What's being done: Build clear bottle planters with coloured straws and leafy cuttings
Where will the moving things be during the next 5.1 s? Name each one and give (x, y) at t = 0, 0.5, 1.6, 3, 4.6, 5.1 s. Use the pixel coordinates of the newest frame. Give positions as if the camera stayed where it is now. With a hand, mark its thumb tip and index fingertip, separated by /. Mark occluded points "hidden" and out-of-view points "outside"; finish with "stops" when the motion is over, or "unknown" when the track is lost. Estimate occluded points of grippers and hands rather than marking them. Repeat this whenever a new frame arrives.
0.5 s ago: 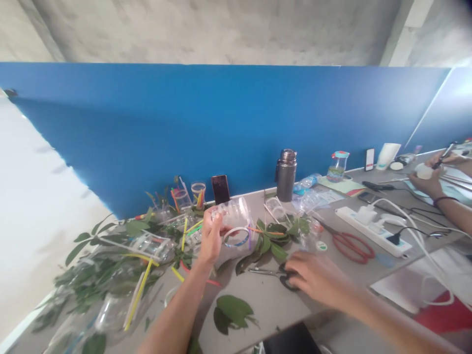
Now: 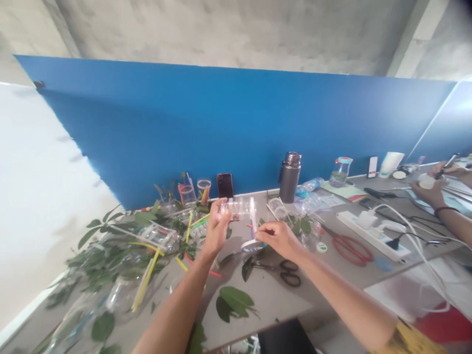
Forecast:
clear cut plastic bottle section: (238, 208) hidden (231, 200) (236, 217) hidden (232, 211)
white tape roll: (253, 246) (253, 254) (241, 239) (245, 240) hidden (236, 232)
black-handled scissors: (281, 269) (281, 269) (305, 254) (279, 224) (290, 263) (282, 258)
right hand: (255, 235)/(258, 243) (263, 237)/(258, 238) (313, 270)/(304, 256) (283, 233)/(292, 231) (297, 271)/(300, 267) (292, 264)/(290, 254)

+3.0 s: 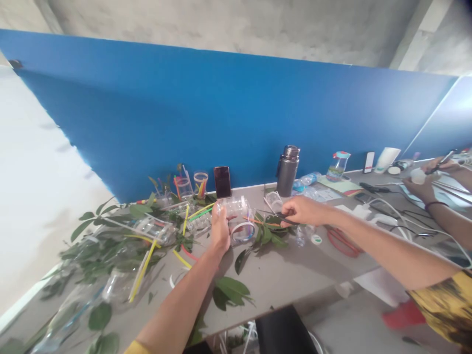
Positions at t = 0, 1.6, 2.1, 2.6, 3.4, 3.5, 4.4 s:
clear cut plastic bottle section: (234, 209) hidden (230, 204) (227, 201) (223, 197) stops
white tape roll: (243, 232) hidden (234, 224) (237, 225) (240, 228) (247, 229) (246, 226)
black-handled scissors: (277, 216) (284, 254) (278, 249) (278, 256) stops
right hand: (280, 226)/(290, 224) (293, 262)/(295, 258) (287, 255)/(286, 246) (252, 216)/(249, 220) (232, 214)/(234, 220) (234, 211)/(238, 216) (230, 208)/(234, 212)

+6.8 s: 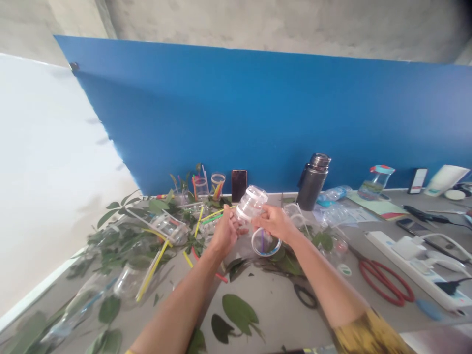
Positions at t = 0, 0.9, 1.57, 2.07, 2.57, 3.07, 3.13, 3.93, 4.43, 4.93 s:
clear cut plastic bottle section: (251, 205) (245, 201) (244, 205) (251, 205) (242, 204) (235, 203) (234, 203) (250, 208) (249, 208) (253, 213)
white tape roll: (266, 242) (264, 227) (263, 234) (267, 236) (260, 230) (257, 231) (256, 232) (248, 246) stops
black-handled scissors: (295, 283) (295, 283) (295, 283) (295, 283) (295, 283) (295, 283) (295, 283) (296, 282) (299, 285) (321, 299)
left hand: (232, 204)/(245, 212) (237, 208)/(234, 209) (233, 205)/(246, 213) (246, 214)/(243, 202) (239, 213)/(242, 205) (235, 215)/(237, 201) (234, 214)/(235, 201) (244, 219)/(241, 203) stops
right hand: (248, 221)/(248, 211) (255, 217)/(257, 223) (252, 217)/(254, 213) (251, 221)/(253, 212) (257, 221)/(252, 210) (254, 225)/(251, 227) (250, 229)/(248, 230) (312, 291)/(308, 287) (314, 292)/(303, 287) (338, 305)/(328, 302)

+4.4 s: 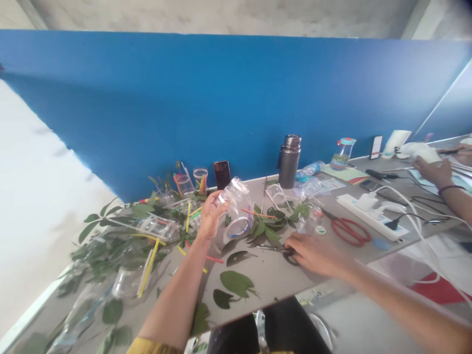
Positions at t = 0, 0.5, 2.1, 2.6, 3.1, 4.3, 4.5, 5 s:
clear cut plastic bottle section: (232, 195) (236, 198) hidden (210, 190) (206, 189) (209, 191) (211, 192) (213, 190)
white tape roll: (237, 228) (240, 228) hidden (230, 215) (230, 215) (236, 221) (238, 223) (238, 219)
black-handled scissors: (284, 251) (300, 256) (266, 206) (274, 232) (260, 243) stops
right hand: (297, 254)/(288, 252) (314, 257)/(307, 258) (268, 211)/(274, 213) (279, 239)/(282, 234) (259, 220)/(257, 221) (238, 218)/(234, 221) (236, 215)/(235, 225) (241, 209)/(240, 221)

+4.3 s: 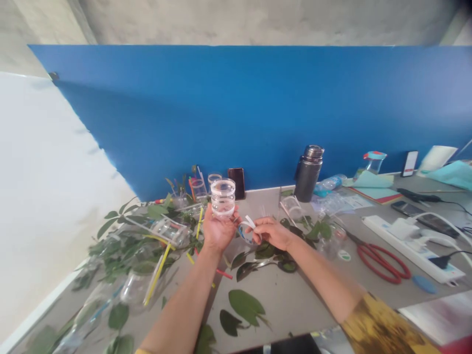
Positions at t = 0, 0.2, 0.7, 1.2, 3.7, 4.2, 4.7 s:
clear cut plastic bottle section: (223, 199) (226, 200) (227, 197) (234, 197) (242, 202) (240, 200) (234, 195)
white tape roll: (249, 233) (251, 236) (251, 232) (326, 267) stops
left hand: (212, 202)/(229, 203) (214, 202)/(231, 203) (216, 202)/(229, 203) (222, 201)/(235, 205) (241, 210)/(237, 207) (234, 208)/(235, 211) (231, 207)/(237, 205)
right hand: (252, 230)/(247, 233) (249, 226)/(247, 237) (256, 221)/(253, 234) (319, 280)/(334, 297) unknown

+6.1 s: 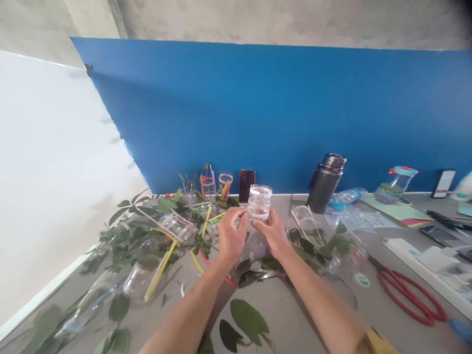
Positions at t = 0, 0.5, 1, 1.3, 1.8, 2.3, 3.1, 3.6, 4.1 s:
clear cut plastic bottle section: (259, 203) (259, 205) (259, 204) (257, 205) (260, 204) (268, 198) (256, 202) (248, 197) (244, 197)
white tape backing strip: hidden hidden hidden hidden (247, 212) (245, 198) (258, 204) (266, 207) (266, 242)
left hand: (245, 213)/(249, 214) (243, 213)/(247, 214) (244, 216)/(250, 215) (242, 219)/(248, 220) (245, 214)/(245, 217) (236, 209)/(233, 211) (245, 209)/(257, 212) (239, 207)/(245, 208) (242, 208)/(238, 205)
right hand: (252, 220)/(259, 212) (249, 222)/(257, 213) (249, 222)/(263, 211) (249, 222)/(262, 211) (257, 218)/(256, 213) (270, 212)/(267, 207) (266, 215)/(261, 210) (277, 205)/(275, 207) (295, 237)/(289, 237)

